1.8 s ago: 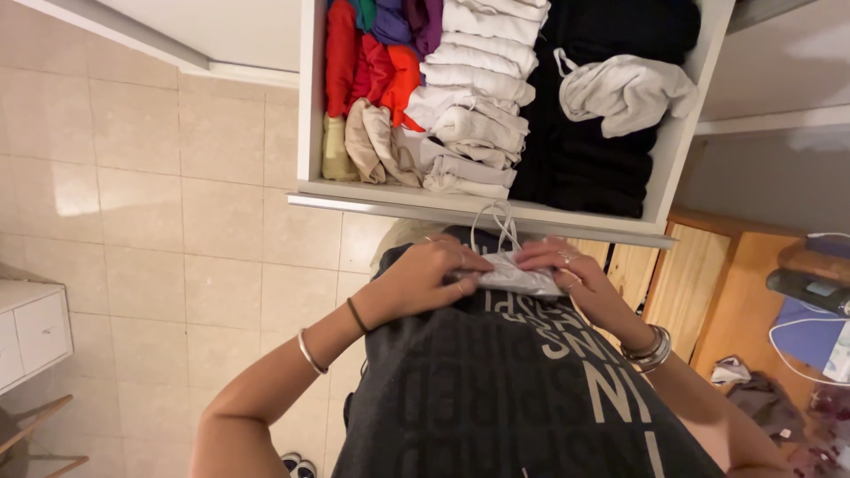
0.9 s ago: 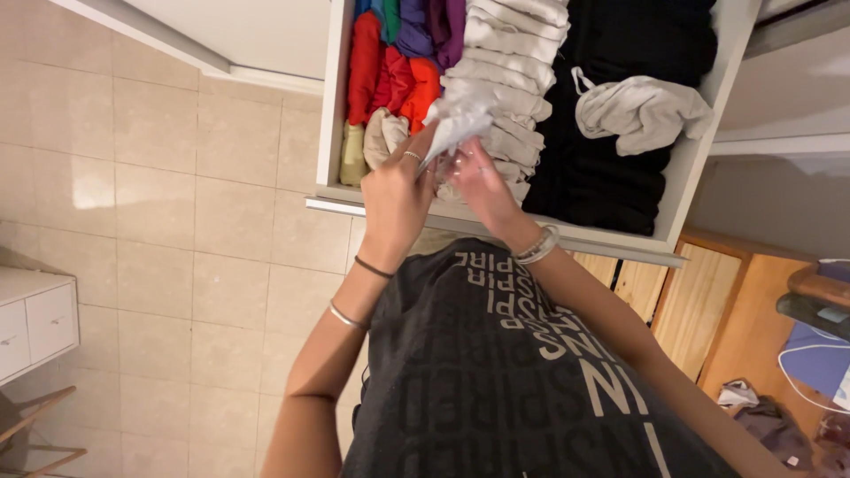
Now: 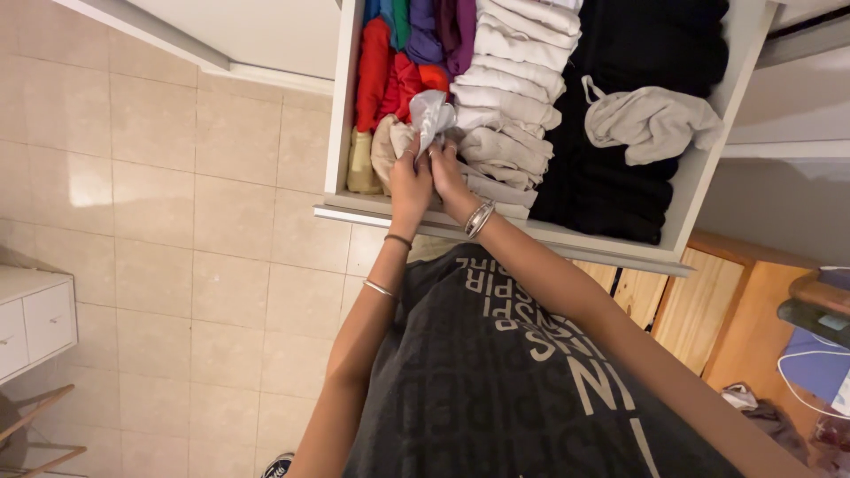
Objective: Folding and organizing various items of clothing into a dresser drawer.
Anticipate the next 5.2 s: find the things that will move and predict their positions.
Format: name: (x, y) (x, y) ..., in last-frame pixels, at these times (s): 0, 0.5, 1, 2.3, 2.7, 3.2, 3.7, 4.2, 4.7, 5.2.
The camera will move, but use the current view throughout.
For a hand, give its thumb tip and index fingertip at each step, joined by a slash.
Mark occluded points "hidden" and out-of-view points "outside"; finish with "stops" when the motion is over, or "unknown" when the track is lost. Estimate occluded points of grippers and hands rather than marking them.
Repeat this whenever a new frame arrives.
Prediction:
shiny silver top: (430, 119) (426, 132) (425, 161) (429, 176) (422, 176) (409, 177) (418, 175) stops
light grey camisole: (651, 122) (651, 122) (651, 122) (651, 122) (651, 122) (651, 122) (651, 122) (651, 122) (634, 159) (601, 232)
left hand: (423, 155)/(420, 132) (412, 160)/(413, 145) (422, 143)/(417, 142) (415, 162)/(423, 162) (417, 154)/(417, 157) (403, 157)/(407, 157) (449, 209)/(454, 205) (451, 242)/(462, 227) (491, 259)/(515, 240) (598, 247)/(615, 206)
right hand: (434, 140)/(429, 136) (424, 148)/(419, 150) (425, 160)/(419, 159) (428, 195)/(439, 169) (422, 189)/(432, 184) (409, 201)/(422, 201) (476, 230)/(476, 226) (503, 218)/(503, 211) (634, 160)/(652, 147) (619, 232)/(646, 200)

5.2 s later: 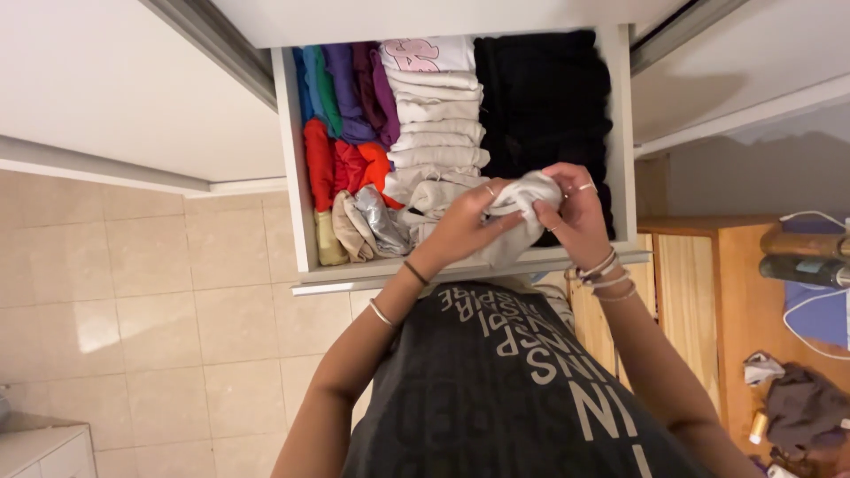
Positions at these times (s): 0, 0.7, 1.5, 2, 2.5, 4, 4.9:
light grey camisole: (521, 206) (480, 227) (447, 199) (473, 218) (522, 202) (489, 221) (485, 221)
left hand: (520, 218)/(522, 179) (499, 183)/(501, 173) (378, 143)/(387, 109) (488, 187)/(489, 146) (502, 249)/(503, 210) (408, 255)/(404, 243) (398, 254)/(398, 243)
right hand: (539, 203)/(552, 171) (519, 206)/(513, 197) (499, 195)/(501, 174) (538, 208)/(538, 237) (606, 191)/(573, 185) (606, 198)/(592, 179) (583, 202)/(578, 176)

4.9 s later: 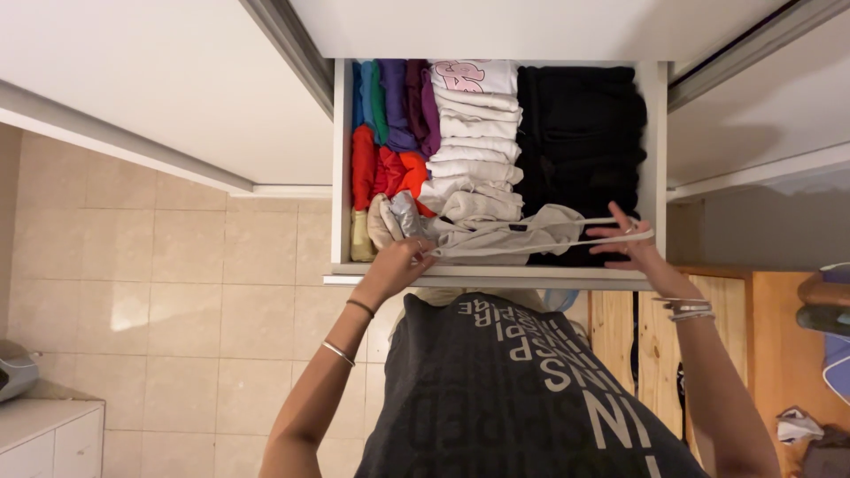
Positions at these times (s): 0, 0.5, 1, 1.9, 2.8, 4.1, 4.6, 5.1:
light grey camisole: (518, 236) (561, 206) (574, 189) (560, 235) (526, 200) (542, 202) (544, 193) (544, 212)
left hand: (432, 257)/(433, 247) (406, 184)/(418, 172) (391, 140)/(379, 95) (440, 246)/(406, 233) (506, 244)/(501, 216) (422, 186)/(444, 174) (401, 185)/(425, 170) (387, 204)/(363, 193)
right hand: (619, 223)/(614, 201) outside/(750, 117) (820, 198)/(814, 157) outside/(816, 246) (543, 244)/(556, 211) (665, 194)/(662, 191) (704, 198)/(674, 198) (707, 219)/(705, 223)

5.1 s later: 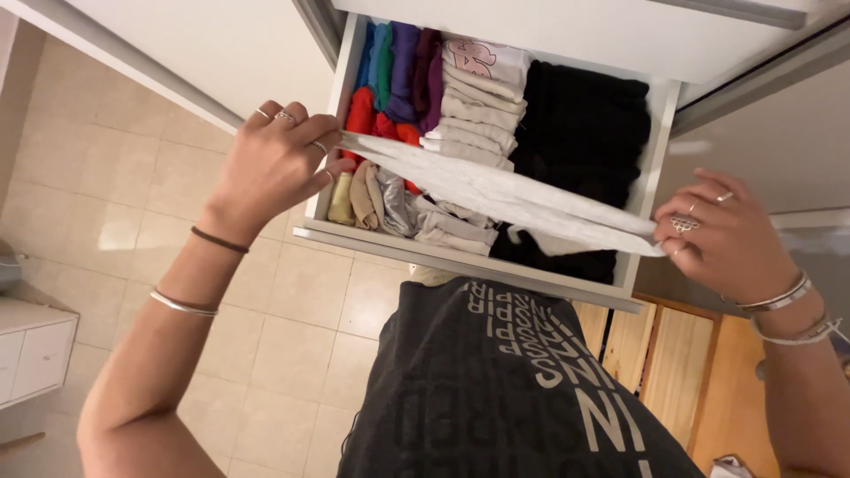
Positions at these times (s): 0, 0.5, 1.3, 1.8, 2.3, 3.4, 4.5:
light grey camisole: (502, 197) (502, 147) (514, 153) (488, 196) (490, 175) (479, 191) (501, 234)
left hand: (348, 158)/(326, 143) (336, 79)/(333, 69) (521, 156)/(515, 136) (491, 158)/(494, 137) (438, 123)/(444, 108) (431, 164)/(430, 147) (458, 228)/(461, 230)
right hand: (666, 235)/(664, 240) (683, 141)/(703, 135) (540, 162)/(535, 137) (510, 199)/(525, 185) (544, 197)/(549, 143) (533, 219)/(546, 210) (520, 227)/(520, 221)

